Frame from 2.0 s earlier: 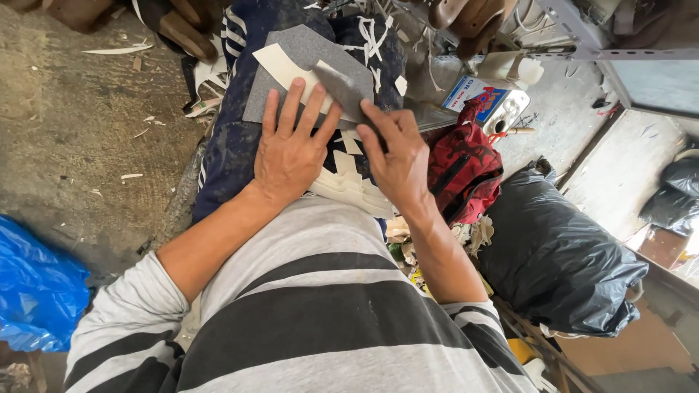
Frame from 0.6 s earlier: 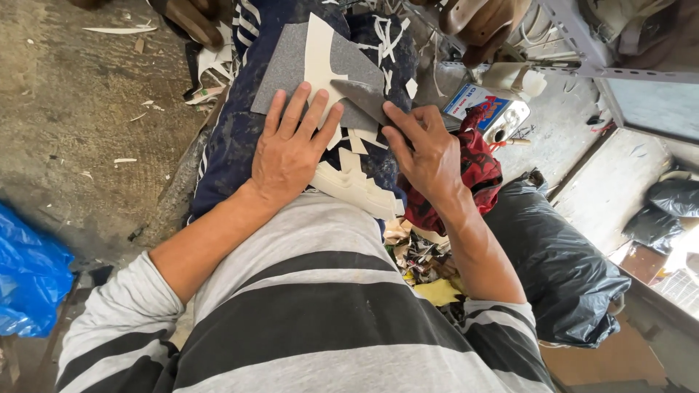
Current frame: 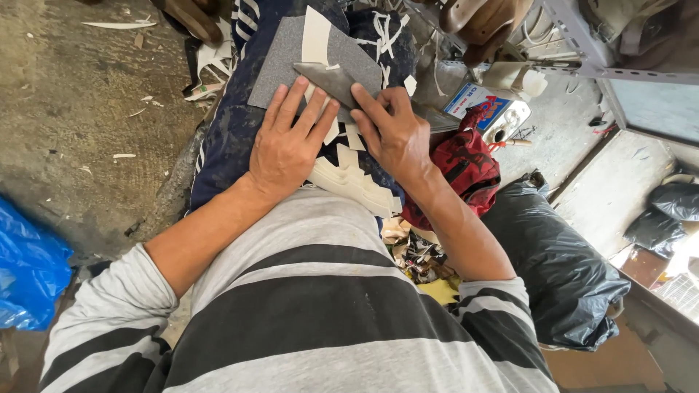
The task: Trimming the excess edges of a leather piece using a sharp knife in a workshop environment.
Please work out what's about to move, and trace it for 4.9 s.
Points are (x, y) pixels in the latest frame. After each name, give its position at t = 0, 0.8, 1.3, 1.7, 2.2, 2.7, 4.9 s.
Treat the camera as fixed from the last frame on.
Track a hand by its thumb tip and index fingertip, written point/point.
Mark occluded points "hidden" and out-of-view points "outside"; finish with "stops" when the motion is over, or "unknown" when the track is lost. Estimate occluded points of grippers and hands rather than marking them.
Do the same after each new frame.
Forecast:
steel skiving knife: (335, 84) (346, 87) (350, 96) (343, 84) (333, 75) (361, 74) (479, 119)
cream leather piece: (317, 61) (335, 58) (336, 70) (360, 75) (362, 82) (343, 96) hidden
left hand: (320, 120)/(337, 101) (329, 128)/(351, 108) (334, 132)/(354, 117) (336, 129)/(351, 114) (333, 130)/(348, 117) (327, 115)/(341, 96) unknown
right hand: (359, 112)/(358, 91) (364, 118)/(364, 95) (369, 128)/(371, 107) (358, 119)/(362, 96) (349, 104)/(353, 79) (380, 106)/(385, 80) (476, 146)/(471, 133)

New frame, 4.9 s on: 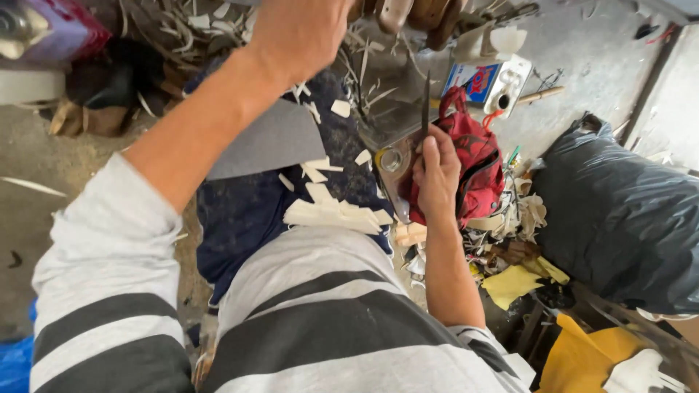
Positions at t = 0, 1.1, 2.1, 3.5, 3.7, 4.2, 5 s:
steel skiving knife: (426, 114) (399, 156) (304, 148) (310, 151) (312, 152) (308, 148) (290, 147)
cream leather piece: hidden (319, 242) (237, 150) (245, 126) (246, 123) (245, 124) (243, 132)
right hand: (432, 141)/(425, 129) (407, 189)/(402, 172) (318, 179)/(324, 154) (331, 177)/(331, 153) (333, 179)/(331, 157) (331, 172)/(326, 152) (313, 167)/(306, 148)

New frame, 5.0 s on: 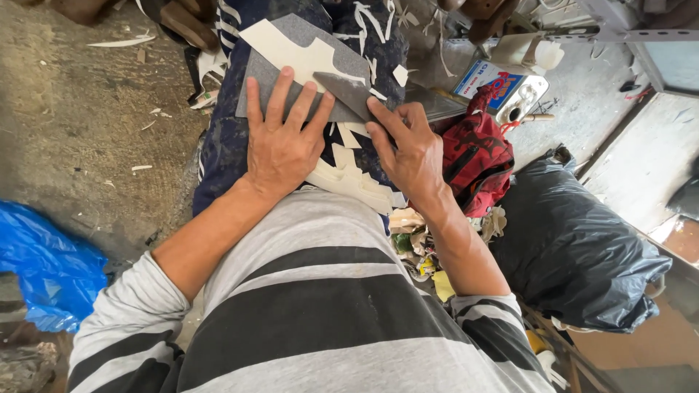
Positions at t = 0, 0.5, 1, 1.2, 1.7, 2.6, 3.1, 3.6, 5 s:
steel skiving knife: (352, 95) (334, 80) (332, 78) (329, 53) (344, 85) (350, 99) (348, 99) (339, 97) (316, 71)
cream leather piece: (305, 61) (308, 53) (303, 67) (307, 68) (304, 72) (312, 81) (307, 77) (310, 73) (329, 67)
left hand: (321, 119)/(333, 95) (318, 117)/(333, 95) (316, 115)/(326, 90) (318, 111)/(329, 88) (319, 111)/(338, 90) (312, 119)/(333, 101) (307, 125)/(328, 101) (316, 126)/(328, 104) (318, 127)/(335, 108)
right hand: (370, 125)/(369, 101) (356, 115)/(355, 89) (348, 110)/(349, 86) (350, 92)/(357, 65) (361, 122)/(367, 95) (372, 127)/(377, 100) (369, 125)/(368, 104) (359, 123)/(358, 101) (341, 103)/(343, 78)

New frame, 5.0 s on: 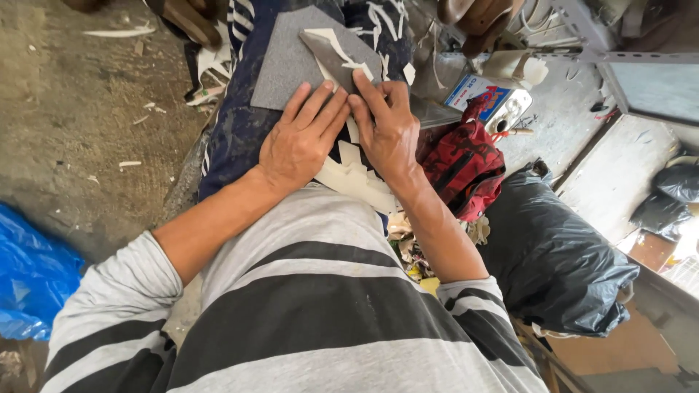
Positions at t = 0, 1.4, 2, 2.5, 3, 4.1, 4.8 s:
steel skiving knife: (334, 63) (383, 52) (331, 58) (493, 64) (516, 119) (471, 141) (468, 137)
cream leather piece: (347, 60) (336, 100) (335, 100) (434, 23) outside hidden hidden
left hand: (333, 119)/(349, 101) (327, 116)/(345, 95) (329, 111)/(345, 92) (421, 43)/(452, 13) outside (349, 202)/(378, 180) (364, 219)/(381, 176)
right hand: (355, 97)/(361, 72) (399, 93)/(402, 66) (349, 88)/(351, 63) (488, 100)/(493, 82) (519, 137)/(519, 122) (468, 174)/(466, 153) (464, 171)/(463, 151)

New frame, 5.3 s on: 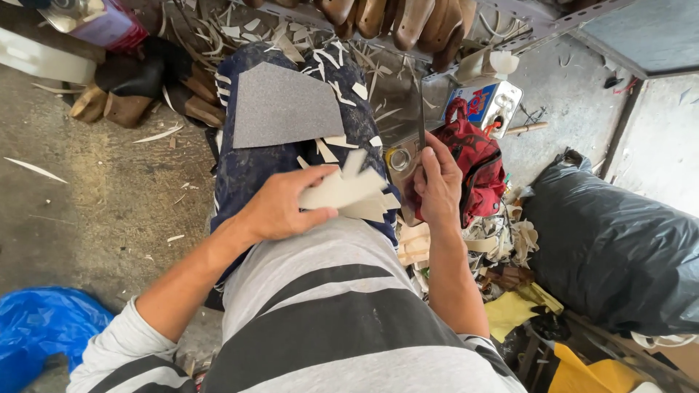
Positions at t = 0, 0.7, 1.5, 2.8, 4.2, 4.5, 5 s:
steel skiving knife: (422, 120) (391, 106) (327, 108) (338, 112) (319, 106) (317, 106) (301, 92)
cream leather piece: (341, 189) (278, 106) (266, 104) (277, 80) (282, 84) (288, 92) (285, 96)
left hand: (333, 212)/(336, 169) (285, 134)/(269, 82) (316, 133)/(309, 97) (301, 133)/(310, 106) stops
right hand: (430, 151)/(424, 135) (399, 138)/(402, 116) (339, 134)/(341, 117) (355, 135)/(358, 114) (336, 121)/(331, 104) (336, 122)/(331, 105) (323, 116)/(318, 98)

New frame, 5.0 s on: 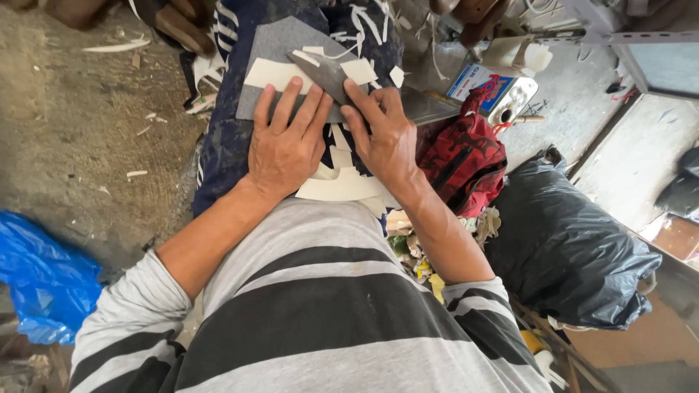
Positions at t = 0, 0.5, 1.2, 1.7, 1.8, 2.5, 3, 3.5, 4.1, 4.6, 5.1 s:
steel skiving knife: (329, 77) (334, 37) (330, 79) (348, 99) (351, 101) (337, 104) (341, 100) (322, 90) (304, 77) (336, 78) (319, 74)
cream leather piece: (307, 76) (311, 75) (301, 81) (309, 81) (309, 81) (318, 91) (315, 92) (327, 75) (334, 77) (312, 104) (313, 102)
left hand: (320, 125)/(331, 98) (319, 121)/(332, 94) (318, 121)/(332, 96) (310, 126)/(331, 99) (310, 125)/(331, 98) (320, 135)/(329, 112) (322, 135)/(332, 110) (320, 134)/(334, 113) (321, 131)/(329, 115) (310, 127)/(329, 104) (311, 123)/(328, 101)
right hand: (349, 112)/(348, 89) (351, 84)/(360, 57) (345, 103)/(347, 80) (371, 128)/(371, 104) (372, 128)/(372, 106) (359, 126)/(357, 104) (361, 124)/(359, 103) (344, 119)/(343, 97) (327, 102)/(328, 77) (355, 113)/(356, 89) (340, 105)/(340, 83)

